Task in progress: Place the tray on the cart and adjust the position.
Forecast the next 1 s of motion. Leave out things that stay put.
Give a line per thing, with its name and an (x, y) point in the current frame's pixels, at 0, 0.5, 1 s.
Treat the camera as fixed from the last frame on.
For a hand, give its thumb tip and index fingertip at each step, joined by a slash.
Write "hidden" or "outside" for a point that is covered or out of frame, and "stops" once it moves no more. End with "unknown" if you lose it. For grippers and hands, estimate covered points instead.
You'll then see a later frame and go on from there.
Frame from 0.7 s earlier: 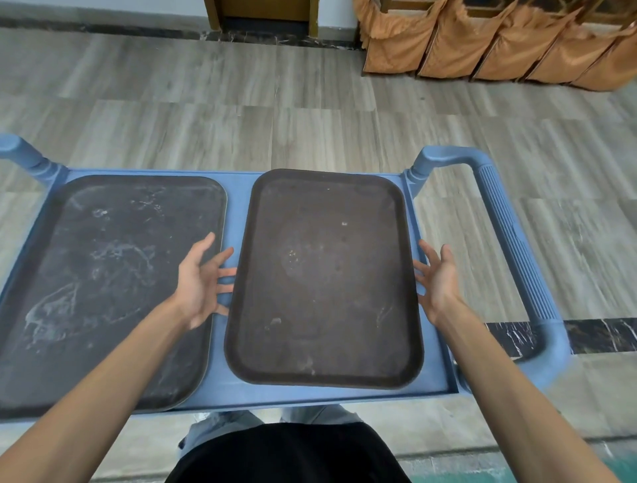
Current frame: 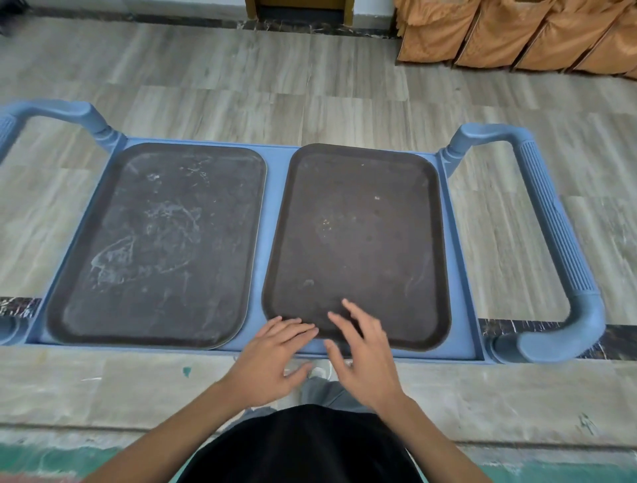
left hand: (312, 362)/(317, 330) (295, 365)/(322, 346) (300, 366)/(321, 352)
right hand: (330, 342)/(333, 315) (347, 364)/(332, 344) (339, 362)/(331, 351)

